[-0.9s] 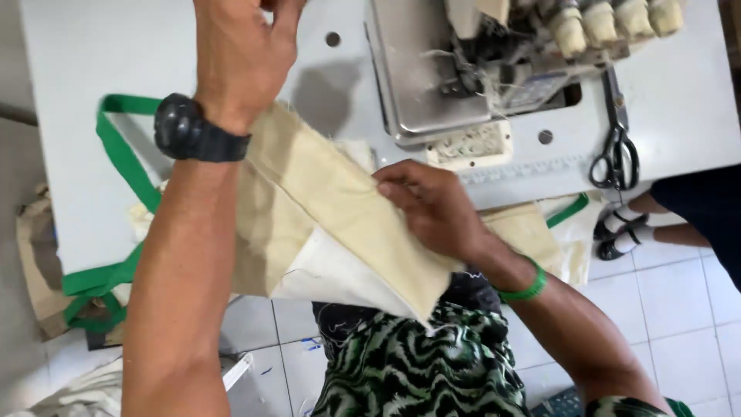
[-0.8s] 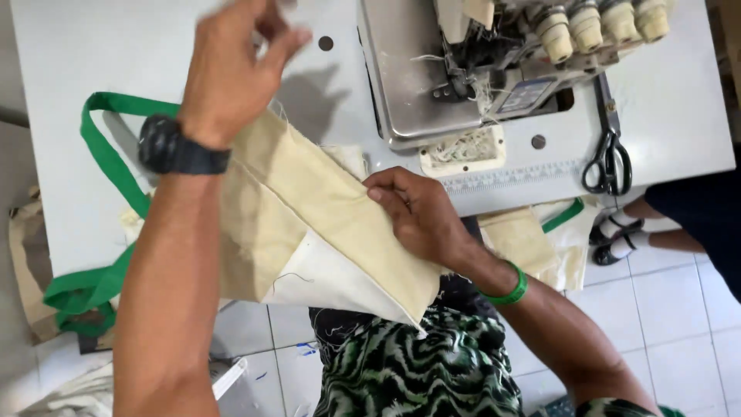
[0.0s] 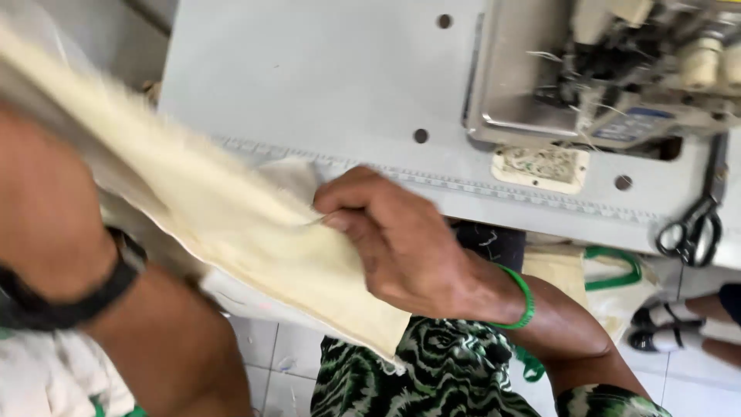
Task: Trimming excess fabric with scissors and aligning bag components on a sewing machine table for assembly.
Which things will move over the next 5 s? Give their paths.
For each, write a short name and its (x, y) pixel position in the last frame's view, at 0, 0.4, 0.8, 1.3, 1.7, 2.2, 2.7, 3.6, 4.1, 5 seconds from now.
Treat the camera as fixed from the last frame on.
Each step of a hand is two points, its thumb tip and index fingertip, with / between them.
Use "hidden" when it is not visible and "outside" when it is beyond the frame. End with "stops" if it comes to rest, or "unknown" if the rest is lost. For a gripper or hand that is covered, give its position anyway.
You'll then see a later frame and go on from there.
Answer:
cream and white tote bag with green handles: (203, 220) (428, 126) (454, 149) (445, 161) (441, 150) (441, 153) (458, 136) (460, 118) (461, 120) (425, 121)
left hand: (22, 75)/(14, 67) (562, 19)/(541, 30) (584, 47)/(576, 50) (579, 133)/(576, 116) (588, 110)/(574, 97) (570, 133)/(573, 105) (562, 92)/(571, 53) (578, 102)/(568, 101) (571, 104)/(584, 104) (322, 101)/(266, 96)
right hand: (341, 217)/(330, 206) (508, 204)/(503, 195) (528, 186)/(519, 201) (520, 225)/(531, 251) (528, 207)/(521, 222) (517, 248)/(516, 265) (530, 204)/(529, 226) (555, 151)/(557, 188) (549, 160)/(551, 196) (526, 236)/(547, 270)

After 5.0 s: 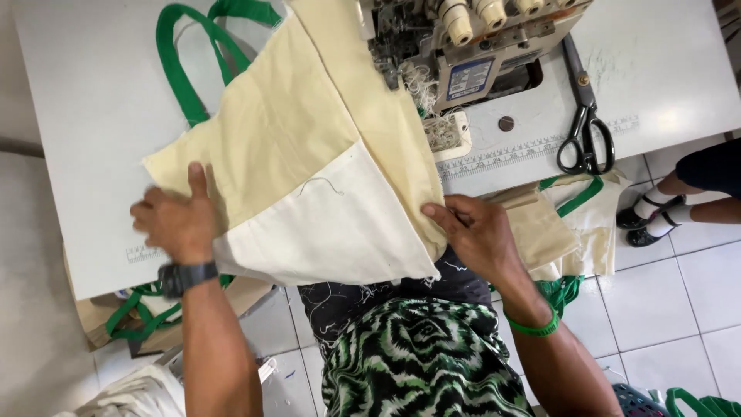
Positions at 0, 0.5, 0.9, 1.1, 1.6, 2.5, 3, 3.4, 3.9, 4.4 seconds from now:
cream and white tote bag with green handles: (295, 151) (234, 108) (291, 142) (298, 140) (296, 133) (292, 89) (265, 63) (244, 70) (246, 65) (233, 47)
right hand: (427, 213)/(457, 236) (398, 234)/(426, 255) (408, 238)/(411, 246) (419, 244)/(416, 247) (416, 220)/(417, 230) (400, 149)/(409, 154) (388, 102)/(411, 106) (393, 100)/(417, 99) (405, 96)/(426, 95) (568, 168)/(583, 134)

